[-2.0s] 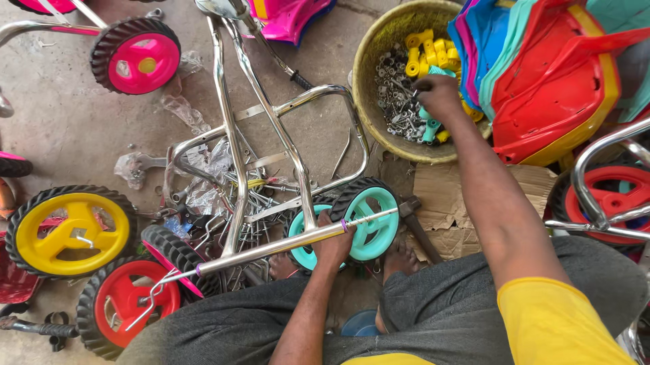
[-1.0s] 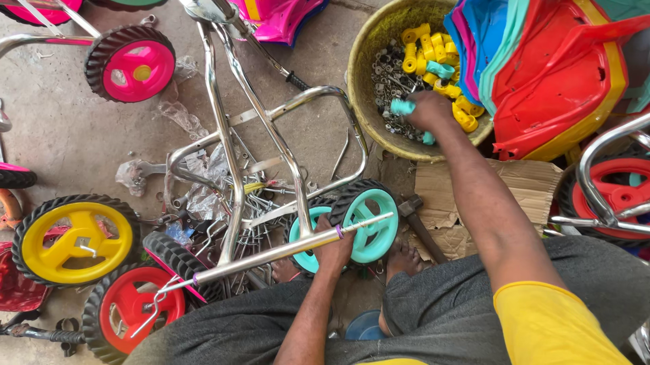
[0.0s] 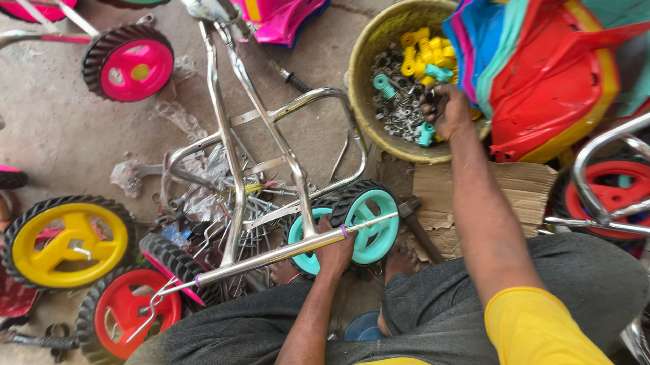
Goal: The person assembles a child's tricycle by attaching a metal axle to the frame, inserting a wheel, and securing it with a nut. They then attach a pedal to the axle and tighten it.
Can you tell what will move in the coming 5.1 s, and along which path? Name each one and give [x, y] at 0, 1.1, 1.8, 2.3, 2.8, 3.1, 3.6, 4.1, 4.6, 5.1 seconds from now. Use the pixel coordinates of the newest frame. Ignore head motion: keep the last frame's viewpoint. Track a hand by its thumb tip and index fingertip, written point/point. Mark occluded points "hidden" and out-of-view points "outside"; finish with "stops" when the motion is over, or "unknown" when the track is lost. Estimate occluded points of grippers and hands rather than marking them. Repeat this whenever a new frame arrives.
teal wheel with black tyre: [368, 223] [368, 223] [368, 223] [368, 223] [368, 223] [368, 223] [368, 223] [368, 223] [368, 223] [371, 238]
thin metal axle rod: [277, 253] [279, 236] [281, 265] [286, 253] [280, 245] [280, 245] [272, 248] [275, 242] [277, 253] [280, 250]
left hand: [354, 230]/[325, 216] [358, 229]/[343, 226] [354, 235]/[330, 222] [354, 233]/[331, 227] [356, 227]/[329, 205] [399, 266]/[391, 249] [361, 243]/[358, 232] [355, 234]/[352, 230] [375, 243]/[365, 228] [370, 236]/[370, 216]
right hand: [435, 87]/[424, 88] [441, 95]/[443, 88] [401, 94]/[399, 93] [385, 109]/[392, 106] [406, 106]/[409, 109] [410, 151]/[409, 147] [392, 220]/[394, 209] [397, 196]/[378, 209] [377, 188]/[381, 178] [371, 203]/[376, 189]

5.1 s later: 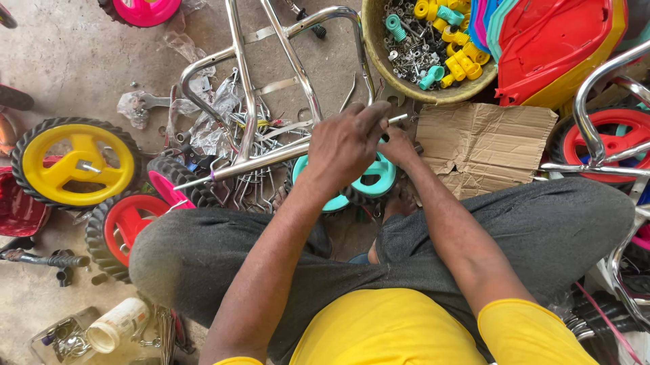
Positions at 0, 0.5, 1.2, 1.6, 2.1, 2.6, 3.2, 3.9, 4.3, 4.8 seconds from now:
chrome tricycle frame: [277, 85] [275, 87] [270, 88] [269, 89] [275, 84] [269, 91] [269, 91] [258, 86] [255, 86] [253, 84]
teal wheel with black tyre: [374, 174] [401, 152] [407, 113] [391, 116] [386, 119] [386, 118] [378, 118] [366, 116] [359, 122] [357, 126]
thin metal axle rod: [290, 152] [284, 153] [275, 156] [273, 156] [270, 154] [263, 158] [268, 156] [256, 150] [251, 149] [257, 149]
left hand: [384, 124]/[385, 107] [380, 134]/[377, 114] [379, 133]/[363, 125] [366, 132]/[366, 123] [367, 133]/[366, 123] [331, 143]/[329, 129] [111, 176]/[107, 185] [119, 172]/[153, 167] [128, 185]/[153, 165] [135, 175]/[162, 159]
right hand: [376, 144]/[381, 132] [407, 146]/[421, 112] [410, 147]/[441, 105] [387, 158]/[432, 117] [380, 172]/[416, 131] [415, 110]/[406, 105] [396, 120]/[391, 120] [387, 118]/[378, 123] [374, 124]/[365, 131] [367, 129]/[356, 123]

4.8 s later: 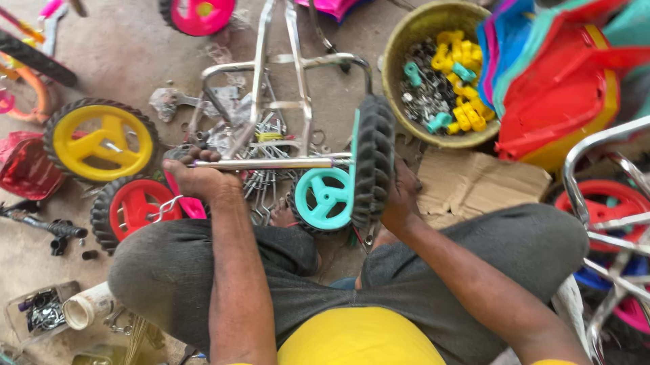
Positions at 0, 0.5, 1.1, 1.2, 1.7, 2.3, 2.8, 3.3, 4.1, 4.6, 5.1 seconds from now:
thin metal axle rod: [276, 163] [277, 160] [286, 159] [290, 164] [290, 164] [290, 164] [290, 164] [290, 164] [259, 157] [259, 154] [269, 159]
left hand: [161, 165]/[188, 156] [147, 156]/[170, 146] [149, 153]/[165, 151] [141, 142]/[129, 146] [342, 143]/[336, 106] [339, 153]/[331, 121] [356, 162]/[348, 117] [298, 153]/[297, 127] [152, 157]/[161, 148] [150, 155]/[166, 151] [154, 151]/[162, 148]
right hand: [381, 165]/[372, 157] [378, 183]/[375, 145] [429, 138]/[432, 122] [447, 139]/[452, 133] [408, 173]/[415, 170] [409, 156]/[409, 149] [394, 166]/[396, 160] [391, 169]/[391, 159] [383, 166]/[382, 159] [376, 159]/[373, 156] [392, 166]/[392, 154]

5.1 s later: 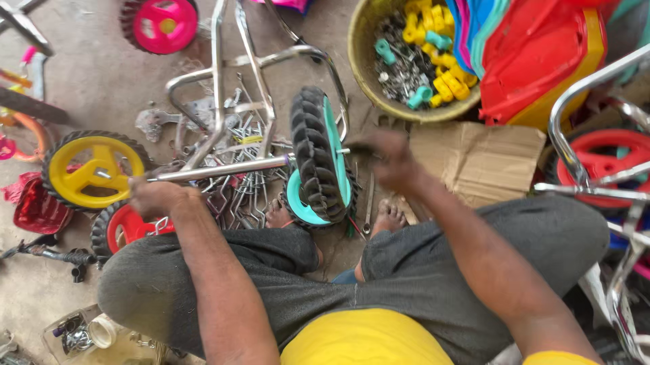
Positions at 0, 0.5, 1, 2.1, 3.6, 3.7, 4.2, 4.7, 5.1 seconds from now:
chrome tricycle frame: [247, 105] [252, 102] [248, 89] [246, 104] [245, 108] [245, 109] [231, 115] [194, 130] [206, 119]
teal wheel with black tyre: [320, 154] [320, 154] [328, 146] [332, 149] [329, 150] [329, 150] [319, 157] [261, 189] [270, 178]
thin metal axle rod: [242, 166] [241, 171] [247, 165] [250, 164] [247, 168] [247, 168] [232, 174] [185, 187] [196, 173]
small metal nut: hidden hidden hidden [367, 143] [355, 147] [356, 148] [320, 172] [288, 193] [305, 178]
left hand: [121, 181]/[130, 176] [296, 137]/[292, 121] [317, 142]/[301, 120] [312, 149]/[305, 134] [308, 153]/[304, 142] [307, 153]/[304, 141] [295, 152]/[286, 156] [216, 197]/[215, 201] [305, 200]/[322, 198]
right hand: [357, 152]/[354, 140] [386, 168]/[383, 163] [363, 164]/[363, 159] [377, 153]/[374, 141] [357, 156]/[359, 152] [357, 156]/[359, 152] [344, 163]/[342, 156] [290, 198]/[284, 184] [312, 178]/[302, 168]

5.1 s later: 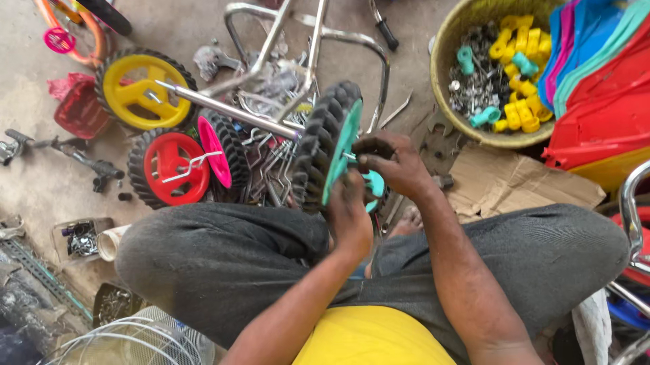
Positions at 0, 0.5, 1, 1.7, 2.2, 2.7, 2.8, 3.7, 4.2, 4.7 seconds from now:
chrome tricycle frame: [281, 69] [272, 72] [261, 75] [254, 76] [252, 71] [257, 76] stops
teal wheel with black tyre: [328, 147] [307, 157] [302, 157] [300, 154] [299, 149] stops
thin metal axle rod: [254, 120] [234, 132] [223, 130] [223, 128] stops
small metal nut: [354, 158] [339, 161] [330, 161] [323, 159] hidden hidden hidden [319, 159] [320, 161] [317, 165]
left hand: [354, 180]/[367, 183] [323, 168]/[340, 173] [320, 168]/[343, 174] [323, 163]/[340, 174] [321, 163]/[339, 166] [306, 160]/[329, 160] [309, 160]/[327, 156] [314, 167]/[330, 170] [310, 166]/[329, 172] [312, 166]/[326, 162]
right hand: [361, 161]/[354, 148] [343, 152]/[336, 158] [336, 160]/[330, 154] [332, 160]/[323, 151] [333, 175]/[320, 164] [322, 152]/[321, 149] [321, 152]/[321, 150] [319, 147]/[319, 154] [321, 145]/[323, 156] [329, 169]/[327, 150]

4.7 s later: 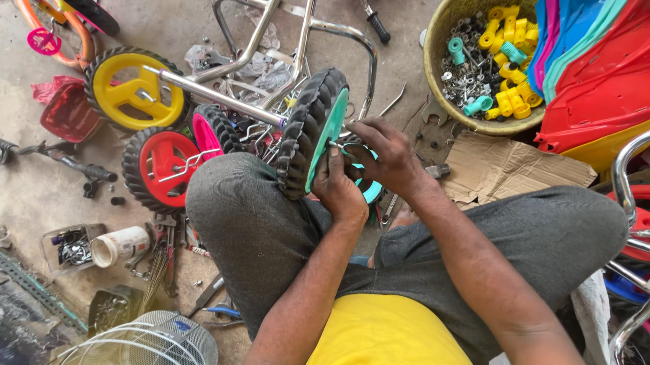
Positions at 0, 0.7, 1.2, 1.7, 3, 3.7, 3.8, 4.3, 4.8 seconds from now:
teal wheel with black tyre: [314, 134] [310, 133] [315, 133] [319, 129] [325, 127] [329, 125] [330, 125] [326, 129] [331, 138]
thin metal axle rod: [241, 105] [238, 106] [242, 108] [246, 100] [246, 97] [248, 93] [250, 94] [250, 100] [253, 110]
small metal nut: [338, 146] [333, 144] [344, 144] [337, 141] hidden hidden hidden [355, 142] hidden
left hand: [331, 149]/[344, 145] [327, 147]/[347, 149] [333, 148]/[349, 155] [354, 158]/[360, 169] [290, 107]/[307, 115] [294, 108]/[309, 109] [295, 109]/[309, 109] [203, 84]/[214, 97] [159, 54]/[169, 59]
right hand: [349, 150]/[349, 131] [347, 152]/[334, 132] [345, 143]/[338, 141] [337, 148]/[339, 129] [340, 145]/[342, 132] [349, 143]/[352, 142] [348, 143]/[352, 143] [360, 144]/[361, 143] [347, 147]/[349, 144]

